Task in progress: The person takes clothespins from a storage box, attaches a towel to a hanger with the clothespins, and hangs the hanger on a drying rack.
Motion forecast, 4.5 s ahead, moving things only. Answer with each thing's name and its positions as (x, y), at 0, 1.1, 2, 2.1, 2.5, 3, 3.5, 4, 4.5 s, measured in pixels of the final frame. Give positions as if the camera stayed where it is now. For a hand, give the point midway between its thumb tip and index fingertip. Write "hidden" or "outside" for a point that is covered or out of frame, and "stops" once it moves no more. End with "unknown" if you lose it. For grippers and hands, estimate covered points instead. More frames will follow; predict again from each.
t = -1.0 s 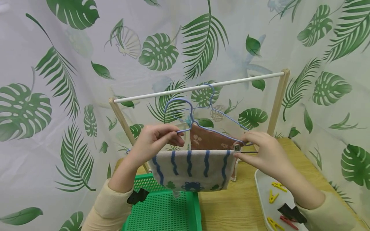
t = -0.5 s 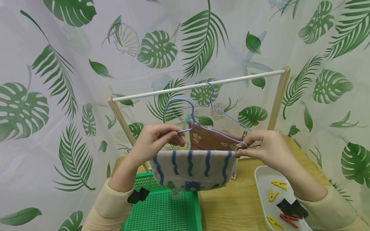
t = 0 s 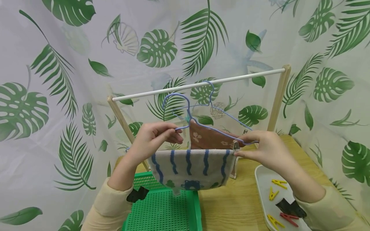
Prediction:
blue wire hanger: (190, 128) (186, 132) (171, 132) (167, 133) (155, 137) (143, 150) (139, 163) (141, 167) (145, 172)
white towel with blue wavy stripes: (191, 169) (187, 176) (177, 176) (174, 176) (167, 179) (157, 189) (148, 200) (150, 206) (152, 208)
gray clothespin: (236, 147) (232, 155) (219, 152) (216, 151) (206, 151) (193, 165) (185, 178) (183, 183) (184, 184)
left hand: (185, 131) (179, 133) (166, 134) (163, 134) (153, 138) (141, 150) (137, 161) (141, 166) (145, 168)
right hand: (237, 146) (238, 148) (241, 148) (242, 148) (246, 148) (255, 151) (261, 156) (270, 164) (274, 172)

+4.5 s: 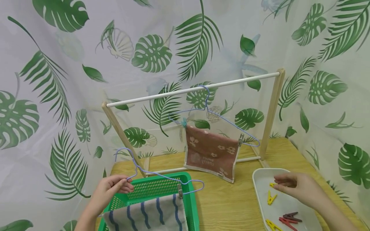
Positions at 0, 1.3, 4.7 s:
blue wire hanger: (141, 178) (148, 184) (151, 186)
gray clothespin: (180, 191) (180, 196) (180, 198)
left hand: (141, 174) (149, 176) (117, 183)
right hand: (272, 176) (282, 203) (284, 214)

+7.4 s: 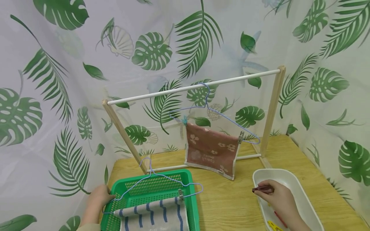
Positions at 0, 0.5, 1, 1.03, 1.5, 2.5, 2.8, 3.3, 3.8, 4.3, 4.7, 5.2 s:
blue wire hanger: (152, 183) (152, 183) (152, 183) (152, 183) (152, 183) (152, 183) (152, 183) (152, 182) (153, 183) (154, 178) (157, 174) (162, 171)
gray clothespin: (181, 194) (181, 194) (181, 194) (181, 194) (181, 194) (181, 194) (181, 195) (181, 195) (182, 195) (187, 193) (189, 191) (192, 185)
dark maroon clothespin: (262, 189) (251, 187) (240, 183) (239, 183) (230, 182) (223, 181) (224, 181) (225, 183) (225, 183) (220, 184) (219, 183) (214, 181)
left hand: (125, 190) (125, 191) (125, 191) (125, 191) (125, 190) (136, 178) (139, 179) (142, 181) (144, 185) (146, 178) stops
right hand: (255, 184) (247, 181) (237, 178) (237, 178) (229, 176) (224, 176) (224, 177) (224, 178) (225, 178) (221, 178) (221, 178) (216, 176)

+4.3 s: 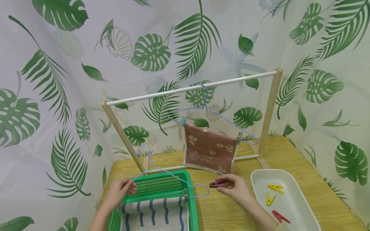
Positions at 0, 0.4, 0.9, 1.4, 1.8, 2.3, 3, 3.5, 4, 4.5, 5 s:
blue wire hanger: (153, 178) (156, 175) (161, 172) (162, 164) (166, 153) (167, 137) (174, 119) (191, 117) (202, 119) (207, 118) (209, 115)
white towel with blue wavy stripes: (155, 216) (153, 214) (154, 211) (155, 205) (155, 196) (157, 188) (176, 172) (192, 170) (200, 175) (204, 175) (205, 173)
gray clothespin: (186, 194) (188, 192) (191, 185) (194, 180) (196, 170) (200, 160) (220, 143) (237, 139) (245, 137) (253, 136) (252, 134)
dark maroon clothespin: (219, 184) (218, 183) (212, 182) (212, 179) (215, 174) (224, 168) (233, 157) (231, 156) (219, 157) (199, 154) (182, 154)
left hand: (145, 179) (145, 177) (147, 176) (147, 169) (148, 159) (148, 146) (157, 132) (172, 131) (182, 133) (189, 130) (191, 129)
right hand: (219, 179) (219, 178) (214, 176) (215, 173) (218, 169) (225, 162) (236, 151) (234, 149) (224, 152) (208, 151) (191, 149)

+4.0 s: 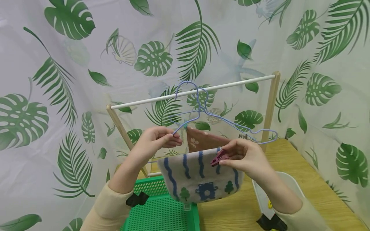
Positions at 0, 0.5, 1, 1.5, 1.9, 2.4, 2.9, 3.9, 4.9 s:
blue wire hanger: (203, 121) (207, 120) (209, 117) (211, 118) (212, 116) (214, 119) (214, 118) (214, 121) (210, 123)
white towel with blue wavy stripes: (201, 176) (205, 175) (206, 173) (210, 169) (215, 163) (216, 164) (215, 163) (215, 165) (210, 167)
gray clothespin: (243, 137) (251, 137) (251, 135) (253, 134) (252, 128) (254, 134) (253, 132) (251, 135) (246, 136)
dark maroon clothespin: (219, 158) (200, 155) (184, 155) (175, 155) (175, 153) (175, 154) (173, 154) (171, 155) (169, 156)
left hand: (183, 134) (190, 131) (192, 130) (193, 131) (194, 130) (195, 132) (195, 132) (195, 133) (192, 134)
right hand: (224, 153) (209, 152) (191, 150) (183, 151) (180, 151) (180, 152) (179, 152) (180, 153) (182, 155)

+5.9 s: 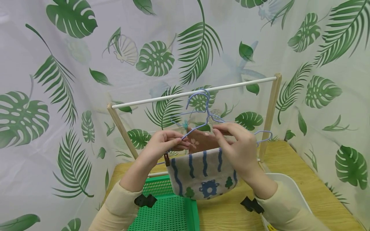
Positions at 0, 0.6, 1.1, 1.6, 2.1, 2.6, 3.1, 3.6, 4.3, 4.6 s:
blue wire hanger: (209, 126) (209, 127) (208, 127) (209, 128) (208, 128) (208, 126) (211, 120) (207, 116) (196, 112) (197, 113)
white towel with blue wavy stripes: (205, 174) (206, 174) (205, 174) (204, 175) (206, 177) (208, 176) (210, 170) (207, 162) (199, 156) (199, 157)
dark maroon clothespin: (167, 160) (166, 161) (165, 160) (165, 160) (165, 160) (167, 157) (171, 147) (171, 135) (168, 128) (170, 129)
left hand: (191, 137) (191, 139) (190, 139) (190, 138) (189, 138) (185, 138) (185, 132) (183, 123) (179, 116) (180, 117)
right hand: (218, 128) (238, 124) (240, 128) (238, 132) (239, 133) (241, 131) (244, 127) (238, 124) (224, 122) (223, 124)

